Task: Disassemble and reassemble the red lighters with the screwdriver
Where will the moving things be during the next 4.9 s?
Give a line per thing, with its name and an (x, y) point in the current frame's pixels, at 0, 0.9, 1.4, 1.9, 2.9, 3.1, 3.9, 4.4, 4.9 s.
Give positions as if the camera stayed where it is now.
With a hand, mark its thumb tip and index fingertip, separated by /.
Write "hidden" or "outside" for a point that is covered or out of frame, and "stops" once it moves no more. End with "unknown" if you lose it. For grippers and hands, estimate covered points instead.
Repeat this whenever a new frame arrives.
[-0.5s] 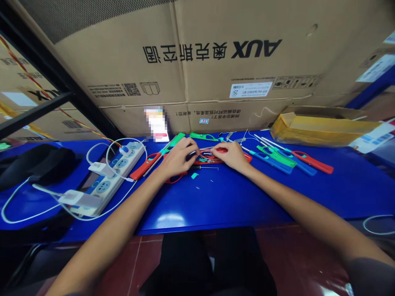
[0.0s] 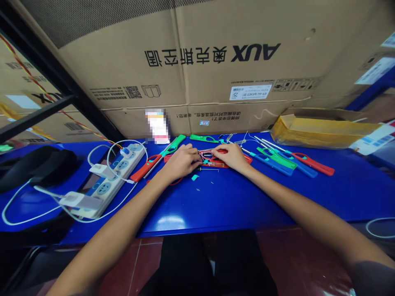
green lighter trigger: (202, 160) (202, 155) (218, 186) (203, 158) (206, 158) stops
left hand: (201, 162)/(200, 163) (200, 155)/(195, 155) (210, 174)/(217, 172) (207, 162)/(205, 159) (203, 155)/(208, 154) (204, 155)/(207, 155) stops

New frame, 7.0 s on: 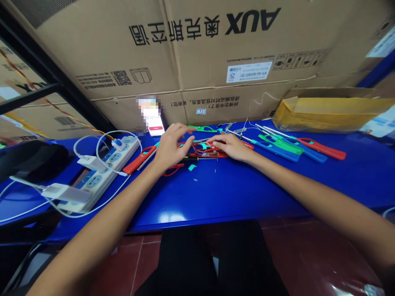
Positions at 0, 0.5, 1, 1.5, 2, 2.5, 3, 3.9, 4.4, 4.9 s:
open red lighter body: (207, 147) (207, 147) (208, 147) (207, 146) (208, 146) (209, 149) (209, 146) (205, 142) (204, 136) (204, 141)
green lighter trigger: (204, 146) (204, 148) (205, 148) (204, 147) (204, 147) (205, 149) (206, 149) (200, 143) (198, 140) (199, 143)
small silver lighter igniter: hidden hidden hidden hidden hidden hidden hidden (204, 154) (205, 148) (209, 139)
left hand: (194, 138)/(197, 134) (197, 149)/(199, 147) (199, 146)/(202, 147) (198, 144)/(200, 145) (199, 146)/(200, 145) (200, 146)/(201, 146) (203, 153)/(207, 145) (196, 141)/(201, 140) (194, 138)/(199, 138) (193, 139)/(199, 137)
right hand: (212, 144)/(202, 145) (211, 150)/(202, 145) (208, 152)/(204, 145) (210, 147)/(204, 143) (215, 152)/(206, 145) (219, 157)/(214, 149) (216, 144)/(213, 147) (210, 150)/(215, 153) (210, 150)/(210, 149) (214, 138)/(212, 139)

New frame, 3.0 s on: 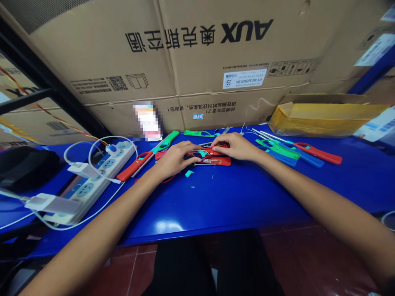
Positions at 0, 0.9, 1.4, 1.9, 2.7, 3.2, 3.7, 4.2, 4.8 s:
open red lighter body: (207, 151) (203, 146) (201, 141) (202, 146) (202, 145) stops
green lighter trigger: (203, 154) (197, 148) (195, 145) (196, 148) (194, 147) stops
small silver lighter igniter: hidden (201, 159) (203, 153) (206, 143) (196, 171) (192, 170) (204, 145) (207, 142) (207, 139)
left hand: (201, 158)/(204, 149) (193, 146)/(198, 145) (191, 143)/(196, 143) (190, 143)/(196, 142) (189, 141)/(193, 142) (189, 140)/(194, 141) (186, 138)/(189, 139) stops
right hand: (213, 149)/(211, 151) (208, 155)/(212, 158) (208, 155)/(208, 154) (211, 143)/(209, 143) (212, 142)/(215, 138) (190, 180)/(197, 172) (210, 146)/(211, 152) (212, 136)/(218, 144) (213, 136)/(219, 144)

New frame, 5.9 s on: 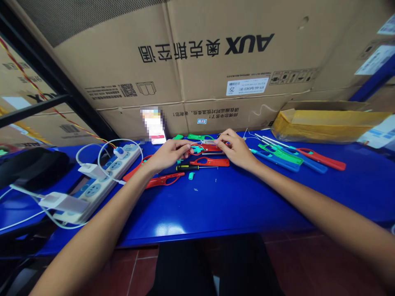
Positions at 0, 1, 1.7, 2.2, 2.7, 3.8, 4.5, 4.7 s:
green lighter trigger: (197, 150) (201, 145) (203, 145) (204, 145) (203, 149) (199, 147) (199, 150) (199, 150)
red lighter shell half: (164, 180) (162, 193) stops
left hand: (193, 147)/(199, 148) (191, 150)/(193, 145) (191, 150)/(198, 145) (193, 148)/(191, 148) (192, 157)/(195, 150) (189, 152)/(191, 149) stops
right hand: (215, 141)/(216, 147) (217, 138)/(220, 146) (219, 136)/(220, 143) (219, 135)/(219, 141) (218, 139)/(218, 145) (218, 140)/(224, 145) (219, 144)/(227, 148) (219, 143)/(227, 148)

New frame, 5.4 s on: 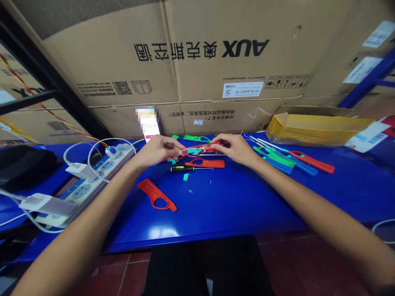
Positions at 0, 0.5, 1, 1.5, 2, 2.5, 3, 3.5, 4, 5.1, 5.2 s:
right hand: (211, 146)/(211, 146) (206, 153)/(206, 155) (208, 153)/(206, 155) (208, 153)/(208, 155) (213, 151)/(209, 150) (213, 148)/(207, 146) (206, 151)/(210, 148) (205, 151)/(210, 151) (208, 149)/(211, 150) (207, 152)/(205, 153) (206, 152)/(205, 153)

